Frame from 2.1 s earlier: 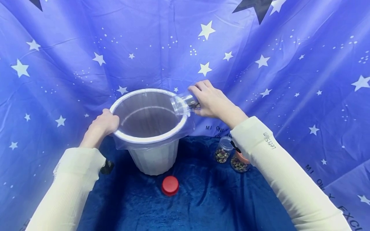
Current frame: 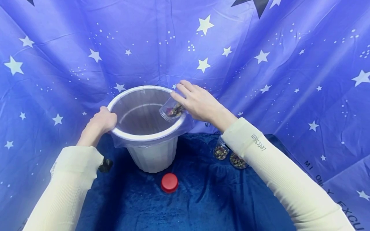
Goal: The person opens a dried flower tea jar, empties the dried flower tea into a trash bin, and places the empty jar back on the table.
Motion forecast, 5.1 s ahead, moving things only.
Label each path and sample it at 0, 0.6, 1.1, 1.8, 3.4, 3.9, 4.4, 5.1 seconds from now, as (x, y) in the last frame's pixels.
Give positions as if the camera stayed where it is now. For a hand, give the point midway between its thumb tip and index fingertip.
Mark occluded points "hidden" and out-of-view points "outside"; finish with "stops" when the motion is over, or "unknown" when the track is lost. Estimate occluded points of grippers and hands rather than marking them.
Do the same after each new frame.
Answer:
right hand: (182, 98) (182, 99) (188, 100) (193, 95) (181, 97) (186, 100) (186, 98) (185, 88)

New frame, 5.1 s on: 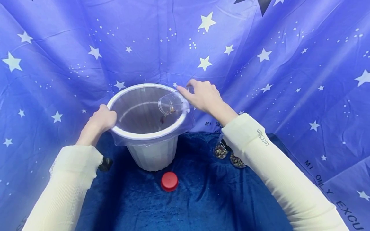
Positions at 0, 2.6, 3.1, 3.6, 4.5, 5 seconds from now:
open clear plastic tea jar: (175, 101) (169, 110) (169, 107) (173, 98) (198, 86) (208, 93)
right hand: (187, 87) (180, 106) (181, 104) (183, 98) (206, 90) (214, 95)

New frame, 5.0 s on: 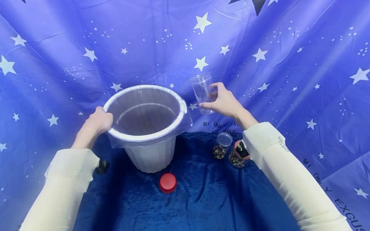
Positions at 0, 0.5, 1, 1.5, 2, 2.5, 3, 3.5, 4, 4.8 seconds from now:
open clear plastic tea jar: (204, 94) (213, 100) (219, 112) (222, 120) (222, 130) (222, 136) (217, 142) (211, 146) (207, 147) (206, 153)
right hand: (211, 95) (218, 103) (223, 112) (226, 121) (226, 130) (226, 136) (222, 142) (216, 146) (212, 147) (210, 153)

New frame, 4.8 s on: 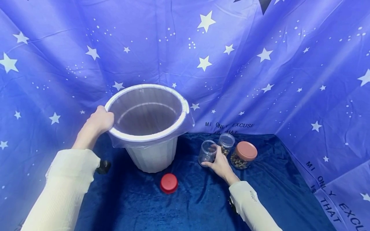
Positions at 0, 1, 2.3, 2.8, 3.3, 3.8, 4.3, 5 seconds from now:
left hand: (109, 113) (110, 112) (110, 112) (110, 112) (112, 115) (112, 105) (105, 93) (155, 101)
right hand: (212, 154) (214, 155) (220, 160) (226, 160) (231, 157) (237, 147) (242, 144) (243, 141)

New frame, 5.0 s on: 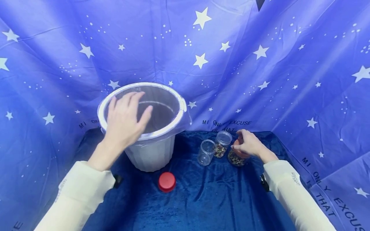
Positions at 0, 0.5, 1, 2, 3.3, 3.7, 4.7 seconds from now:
flower tea jar with clear lid: (222, 144) (222, 144) (222, 144) (221, 145) (219, 144) (220, 143) (226, 133)
left hand: (151, 100) (184, 119) (205, 142) (203, 159) (195, 157) (193, 158) (191, 155)
right hand: (241, 139) (236, 141) (233, 142) (230, 141) (227, 142) (228, 140) (233, 133)

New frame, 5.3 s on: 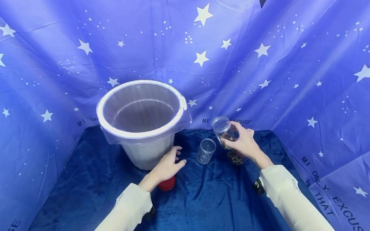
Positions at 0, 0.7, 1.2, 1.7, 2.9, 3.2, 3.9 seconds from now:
flower tea jar with clear lid: (224, 133) (213, 140) (206, 150) (203, 155) (203, 158) (204, 162) (201, 173)
left hand: (188, 154) (196, 150) (200, 148) (202, 152) (201, 152) (204, 160) (205, 172)
right hand: (231, 132) (219, 142) (212, 152) (208, 158) (211, 165) (213, 169) (207, 180)

